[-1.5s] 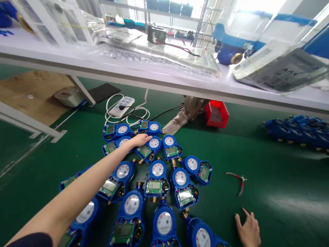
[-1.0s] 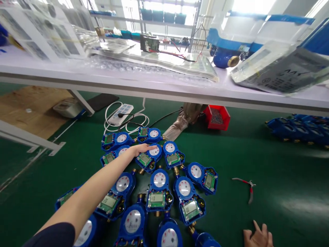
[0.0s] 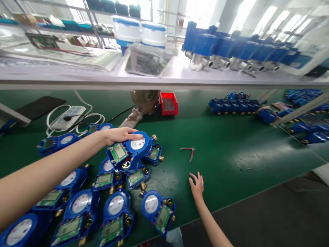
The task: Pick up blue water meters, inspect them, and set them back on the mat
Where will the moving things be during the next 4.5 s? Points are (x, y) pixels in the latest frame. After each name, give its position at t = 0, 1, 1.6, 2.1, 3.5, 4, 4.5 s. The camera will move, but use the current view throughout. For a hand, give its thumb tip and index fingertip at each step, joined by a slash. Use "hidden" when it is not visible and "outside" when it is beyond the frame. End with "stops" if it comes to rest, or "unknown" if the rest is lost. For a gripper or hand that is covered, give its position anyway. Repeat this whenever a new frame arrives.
blue water meter: (130, 151) (211, 191) (206, 191) (207, 191) hidden hidden hidden
right hand: (190, 177)/(191, 174) (226, 178)/(217, 175) (209, 175)/(204, 171) (210, 175)/(204, 171) unknown

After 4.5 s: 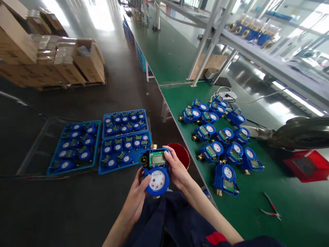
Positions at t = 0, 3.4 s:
left hand: (149, 175)/(145, 164) (197, 145)/(191, 144)
right hand: (166, 152)/(164, 147) (242, 216)/(234, 215)

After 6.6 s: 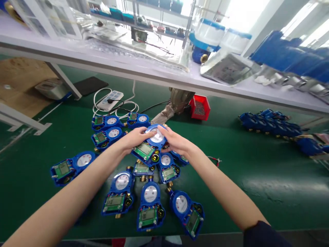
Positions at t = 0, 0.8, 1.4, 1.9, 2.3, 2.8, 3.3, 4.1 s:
blue water meter: (151, 144) (225, 208) (230, 207) (227, 205) stops
blue water meter: (119, 193) (119, 193) (119, 193) (119, 193) (121, 193) (123, 153) (136, 136) (138, 137)
left hand: (158, 133)/(156, 135) (253, 224)/(246, 217) (244, 211)/(240, 208) (131, 221)/(115, 211) (132, 201)/(103, 196) (128, 163)/(110, 149) (137, 145)/(124, 130) (139, 215)/(136, 208)
right hand: (169, 130)/(168, 127) (249, 225)/(237, 218) (250, 224)/(242, 224) (250, 216)/(248, 215) (241, 216)/(242, 217) unknown

